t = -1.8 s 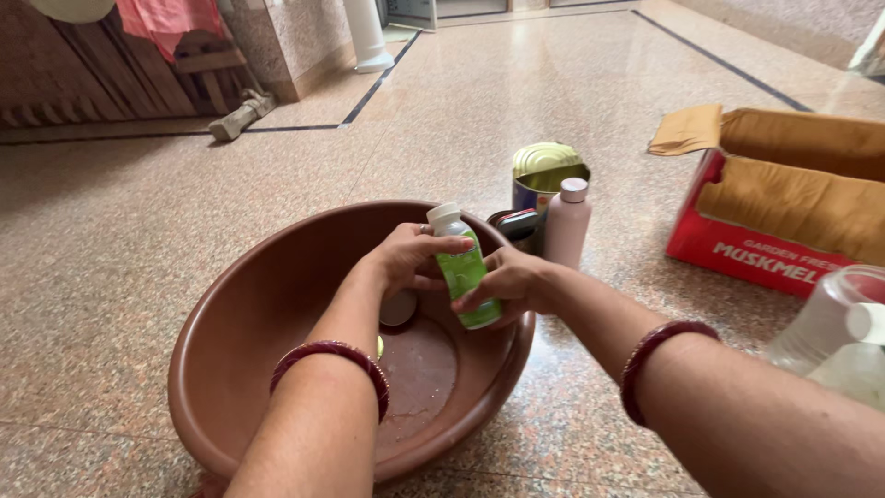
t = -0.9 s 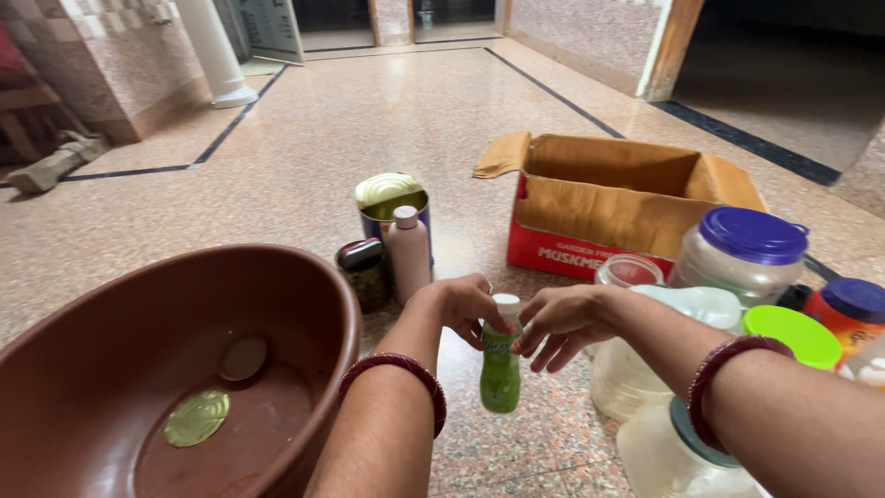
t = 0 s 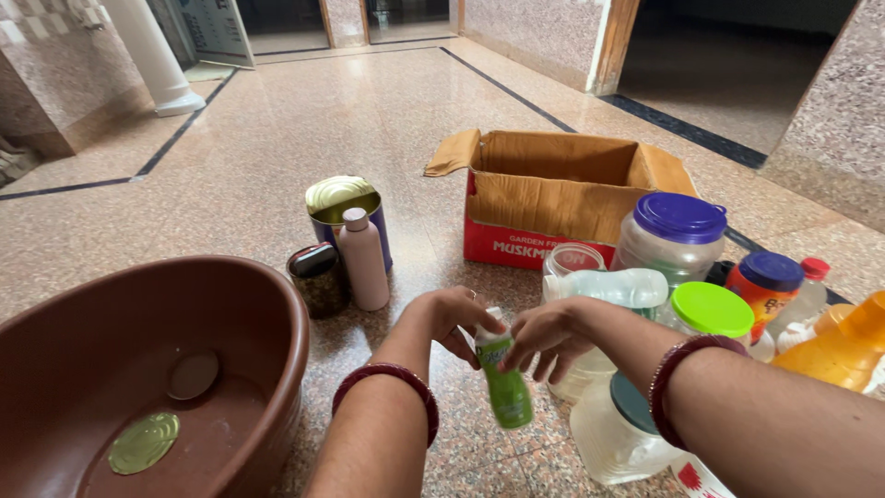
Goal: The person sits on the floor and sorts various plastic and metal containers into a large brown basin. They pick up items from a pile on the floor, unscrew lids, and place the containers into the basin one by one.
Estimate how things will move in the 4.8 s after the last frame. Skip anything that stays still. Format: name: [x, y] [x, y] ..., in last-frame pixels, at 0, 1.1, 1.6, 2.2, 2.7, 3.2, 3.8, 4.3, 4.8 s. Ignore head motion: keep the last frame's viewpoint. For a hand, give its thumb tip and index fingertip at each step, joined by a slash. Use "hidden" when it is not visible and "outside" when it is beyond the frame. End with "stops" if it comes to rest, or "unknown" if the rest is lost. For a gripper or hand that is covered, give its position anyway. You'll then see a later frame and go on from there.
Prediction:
small green bottle with white cap: [503, 373] [554, 405] [556, 404] [556, 390] stops
dark round jar lid: [194, 373] [194, 373] [194, 373] [194, 373] [194, 373] [194, 373] [205, 369] [221, 396] [224, 395]
left hand: [498, 328]/[490, 330] [563, 378]/[559, 358] [568, 373]/[553, 360] [478, 334]/[475, 322] [304, 296]/[309, 292] [204, 352]/[210, 345] [204, 402]/[198, 379] [205, 427]/[213, 394] [216, 392]/[212, 363]
right hand: [502, 368]/[505, 359] [570, 387]/[572, 377] [568, 376]/[574, 363] [477, 336]/[481, 327] [309, 307]/[310, 304] [224, 366]/[230, 349] [254, 393]/[250, 386] [255, 400]/[248, 396] [233, 369]/[224, 361]

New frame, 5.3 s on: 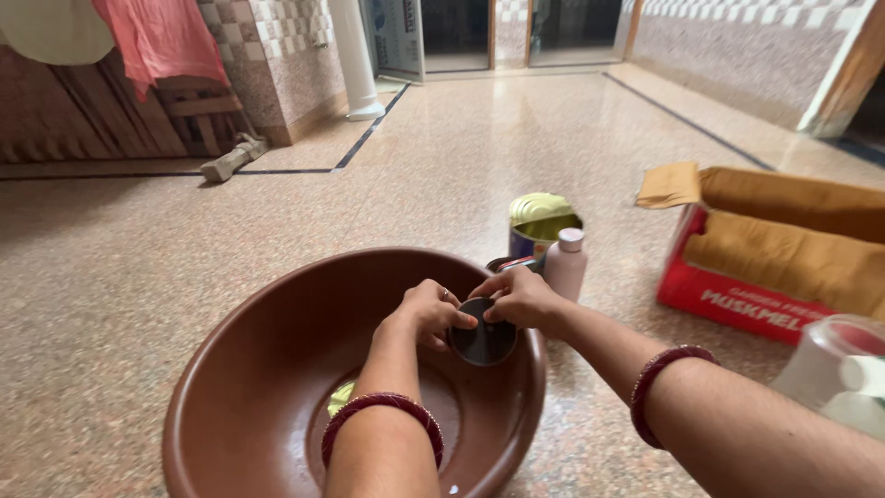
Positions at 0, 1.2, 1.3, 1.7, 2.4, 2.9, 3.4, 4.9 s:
dark round jar lid: [481, 332] [777, 261] [789, 252] [805, 264] [805, 313] [804, 315] [806, 315] [843, 316]
left hand: [472, 323]/[459, 312] [782, 319]/[730, 217] [794, 310]/[745, 214] [794, 290]/[753, 224] [767, 345]/[748, 289] [806, 367]/[770, 303] [804, 366]/[771, 305] [680, 325]/[677, 309]
right hand: [493, 317]/[476, 300] [754, 275]/[747, 257] [768, 272]/[762, 256] [791, 292]/[818, 251] [794, 336]/[796, 293] [802, 340]/[785, 292] [806, 340]/[792, 299] [731, 300]/[730, 295]

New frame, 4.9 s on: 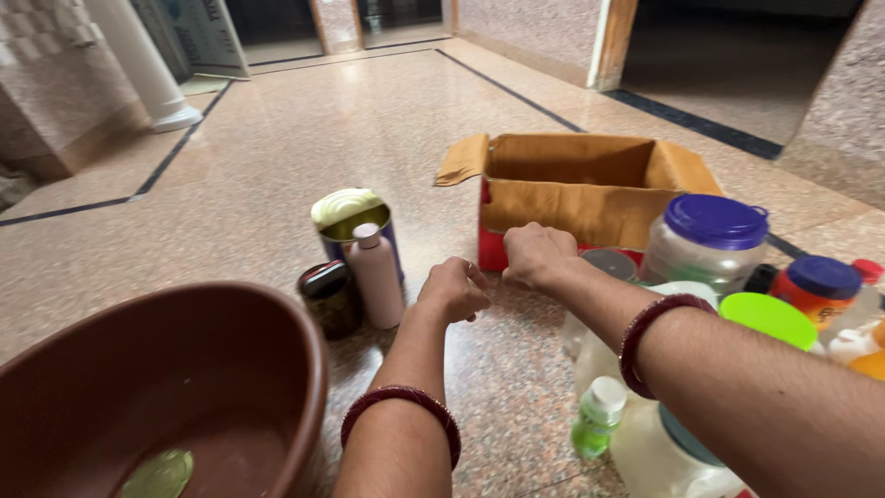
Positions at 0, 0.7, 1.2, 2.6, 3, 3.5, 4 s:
gold tin can lid: [156, 477] [156, 477] [156, 477] [153, 456] [190, 408] [212, 354] [255, 287]
left hand: [484, 305]/[482, 289] [239, 362]/[240, 348] [150, 480]/[148, 474] [195, 424]/[205, 438] [214, 383]/[216, 364] [246, 331]/[250, 314] [292, 265]/[301, 268]
right hand: [520, 273]/[522, 267] [294, 351]/[294, 354] [231, 425]/[236, 421] [199, 457]/[203, 445] [252, 376]/[267, 329] [272, 334]/[281, 311] [308, 280]/[298, 269]

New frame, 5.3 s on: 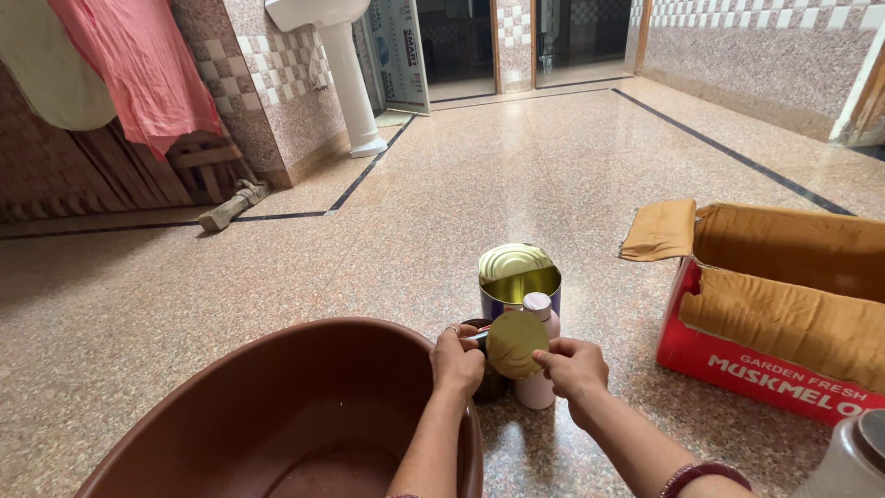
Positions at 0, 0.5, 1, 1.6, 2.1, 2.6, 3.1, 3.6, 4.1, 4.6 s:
gold tin can lid: [517, 343] [524, 292] [528, 289] hidden hidden hidden hidden hidden hidden hidden
large brown basin: [297, 426] [297, 426] [297, 426] [297, 426] [297, 426] [297, 426] [284, 489] [279, 471] [290, 496] outside
left hand: [472, 355]/[470, 333] [479, 291]/[483, 311] [500, 272]/[505, 294] [507, 291]/[513, 297] [524, 309]/[524, 312] [465, 354]/[468, 336] [437, 457]/[430, 403] [425, 464]/[417, 412] [437, 474]/[434, 422] [464, 497]/[461, 440]
right hand: [536, 353]/[539, 355] [532, 294]/[535, 295] [535, 292]/[536, 295] [544, 307]/[552, 294] [528, 318]/[522, 317] [479, 371]/[477, 372] [447, 466]/[464, 452] [460, 461]/[469, 405] [454, 463]/[465, 412] [493, 486]/[501, 481]

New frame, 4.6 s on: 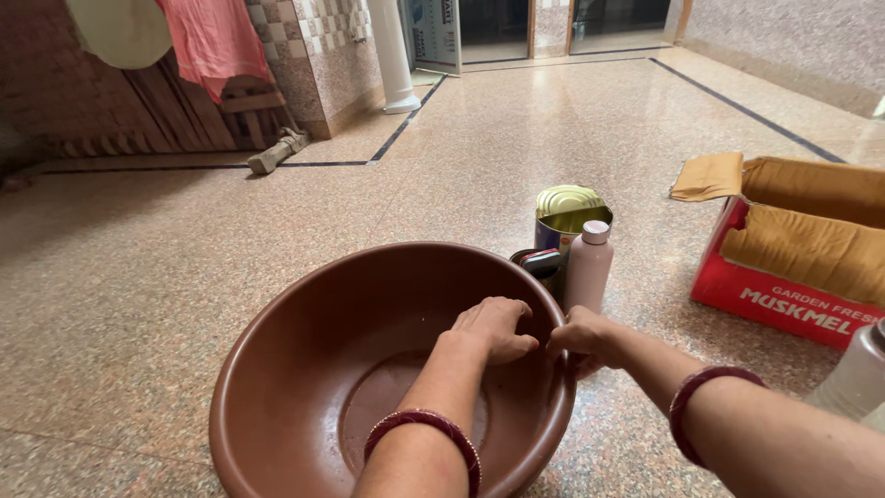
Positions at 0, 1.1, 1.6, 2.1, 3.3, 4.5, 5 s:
large brown basin: [393, 376] [423, 375] [479, 358] [490, 358] stops
small clear bottle with white cap: outside outside outside outside outside outside [613, 413]
left hand: [534, 346]/[527, 314] [601, 383]/[600, 357] [660, 377]/[661, 354] [808, 349]/[797, 327] [841, 384]/[830, 324] [788, 348]/[788, 284] [597, 438]/[587, 395]
right hand: [548, 353]/[552, 354] [595, 380]/[598, 345] [661, 398]/[665, 370] outside/[874, 311] outside [854, 331]/[836, 288] [623, 433]/[608, 377]

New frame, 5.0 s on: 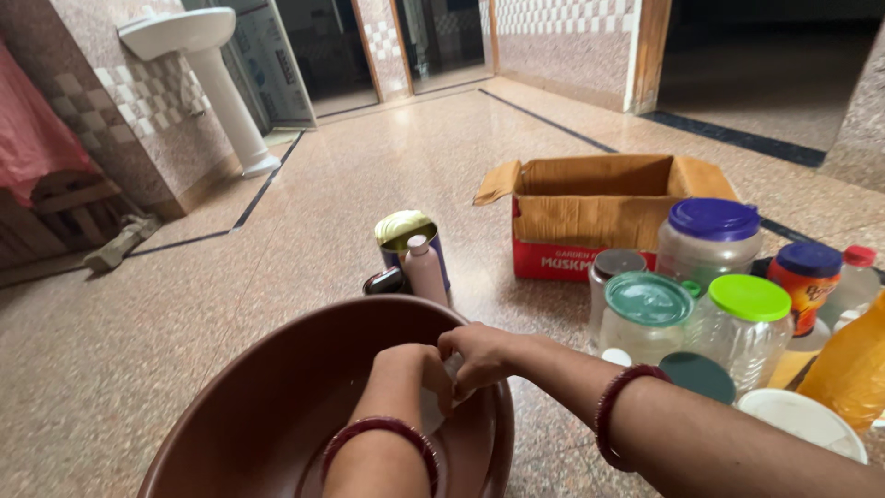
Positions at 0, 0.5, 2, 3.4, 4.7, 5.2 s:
small green bottle with white cap: [614, 360] [614, 360] [520, 342] [409, 489] stops
small clear bottle with white cap: [440, 390] hidden hidden [359, 455] hidden hidden
clear jar with dark green lid: [691, 380] [691, 380] [691, 380] [691, 380] [502, 323] [445, 411]
left hand: [448, 416]/[443, 384] [463, 349]/[456, 336] [515, 318]/[509, 314] [625, 353]/[612, 346] [489, 237]/[478, 249] [446, 333]/[424, 347]
right hand: [457, 404]/[447, 364] [490, 351]/[475, 335] [500, 292]/[512, 288] [639, 358]/[638, 354] [530, 239]/[538, 266] [474, 345]/[483, 356]

